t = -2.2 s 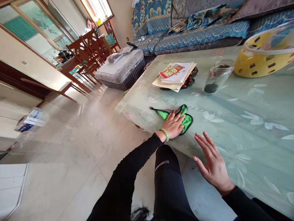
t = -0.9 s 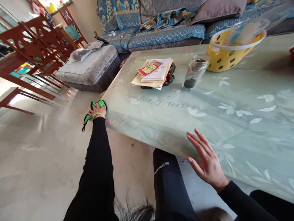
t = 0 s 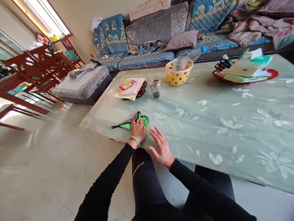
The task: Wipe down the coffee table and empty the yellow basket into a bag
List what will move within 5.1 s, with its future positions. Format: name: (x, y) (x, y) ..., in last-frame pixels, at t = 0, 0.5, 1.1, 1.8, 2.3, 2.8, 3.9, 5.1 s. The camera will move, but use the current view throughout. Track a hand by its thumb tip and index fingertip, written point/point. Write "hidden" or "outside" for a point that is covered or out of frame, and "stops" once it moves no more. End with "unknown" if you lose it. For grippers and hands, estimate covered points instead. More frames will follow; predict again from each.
green cloth with black trim: (137, 123) (152, 127) (149, 105) (138, 107) (185, 109) (175, 127) (171, 97) (234, 102)
left hand: (144, 126)/(141, 119) (138, 130)/(141, 126) (142, 132)/(140, 123) (142, 132)/(137, 121) (141, 131)/(138, 122) (140, 131)/(137, 121) (139, 133)/(137, 125) (139, 135)/(136, 126)
right hand: (148, 147)/(149, 130) (155, 140)/(149, 131) (140, 106)/(144, 99) (130, 112)/(131, 105) (178, 112)/(178, 105) (169, 132)/(165, 123) (162, 102)/(162, 95) (216, 105)/(221, 100)

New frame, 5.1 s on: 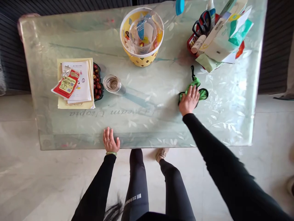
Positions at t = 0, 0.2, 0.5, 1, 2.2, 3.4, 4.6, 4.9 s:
green cloth with black trim: (194, 91) (162, 98) (182, 118) (191, 83) (171, 101) (214, 88) (244, 114) (180, 113)
left hand: (118, 138)/(111, 129) (118, 138)/(111, 130) (128, 127)/(122, 116) (141, 122)/(132, 100) (141, 122)/(131, 100) (160, 112)/(151, 88) (157, 111)/(150, 86) (157, 112)/(150, 86)
right hand: (180, 95)/(185, 86) (157, 104)/(158, 95) (173, 124)/(175, 115) (182, 86)/(186, 77) (161, 106)/(164, 96) (204, 88)/(208, 82) (229, 116)/(237, 108) (177, 119)/(176, 110)

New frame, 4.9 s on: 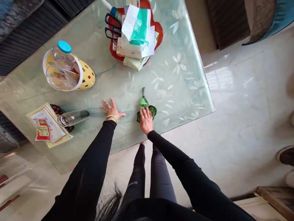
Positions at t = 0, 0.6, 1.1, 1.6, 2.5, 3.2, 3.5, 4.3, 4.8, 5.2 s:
green cloth with black trim: (146, 109) (181, 114) (211, 102) (195, 86) (200, 80) (215, 120) (207, 108) (173, 58) (202, 84) (135, 98)
right hand: (144, 116)/(141, 108) (172, 119)/(176, 110) (199, 106)/(209, 97) (183, 90)/(190, 80) (192, 82)/(201, 74) (224, 116)/(223, 111) (217, 98)/(210, 97) (170, 64)/(170, 55) (200, 89)/(201, 80) (139, 102)/(134, 99)

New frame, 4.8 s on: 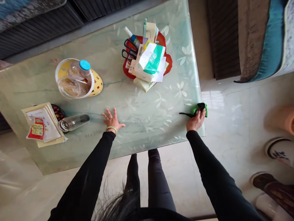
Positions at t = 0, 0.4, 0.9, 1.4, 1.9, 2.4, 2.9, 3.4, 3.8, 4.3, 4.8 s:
green cloth with black trim: (199, 110) (137, 110) (148, 99) (123, 86) (122, 77) (122, 91) (122, 89) (116, 86) (94, 103) (81, 84) (92, 57)
yellow plastic basket with rubbish: (78, 79) (78, 79) (78, 79) (78, 79) (78, 79) (80, 82) (86, 112) (95, 134) (101, 139) stops
left hand: (127, 126)/(114, 108) (128, 126)/(115, 108) (128, 127)/(117, 109) (128, 128)/(118, 109) (102, 108)/(95, 104) (80, 91)/(78, 89) (89, 118)/(88, 115) (98, 142)/(97, 135) (104, 147)/(102, 140) (105, 146)/(104, 139) (87, 137)/(70, 135)
right hand: (196, 114)/(199, 106) (140, 115)/(136, 111) (151, 106)/(148, 101) (126, 94)/(121, 90) (126, 88)/(122, 81) (127, 95)/(122, 93) (127, 95)/(121, 92) (122, 89)/(117, 86) (101, 102)/(98, 101) (90, 93)/(86, 90) (100, 72)/(96, 64)

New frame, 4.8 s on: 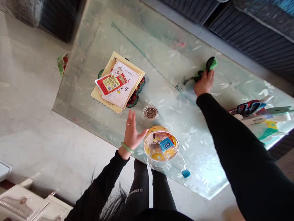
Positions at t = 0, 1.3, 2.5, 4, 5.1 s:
green cloth with black trim: (208, 67) (151, 76) (169, 115) (200, 107) (203, 148)
yellow plastic basket with rubbish: (161, 144) (161, 144) (161, 144) (161, 144) (160, 135)
clear glass jar: (150, 112) (130, 125) (137, 115) (159, 94) (159, 94)
left hand: (149, 130)/(135, 112) (135, 128)/(128, 115) (142, 122)/(136, 105) (160, 103)/(146, 75) (158, 135)/(153, 129)
right hand: (197, 82)/(200, 72) (155, 87)/(149, 81) (175, 119)/(167, 119) (199, 115)/(197, 106) (200, 154)/(200, 145)

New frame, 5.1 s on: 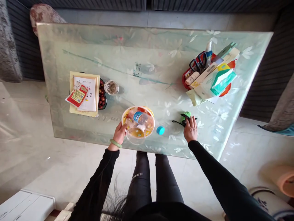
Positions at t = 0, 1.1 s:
green cloth with black trim: (187, 118) (148, 119)
yellow plastic basket with rubbish: (138, 122) (153, 93)
left hand: (130, 122)/(129, 119) (129, 132)/(117, 123)
right hand: (186, 124)/(183, 117) (149, 128)/(147, 121)

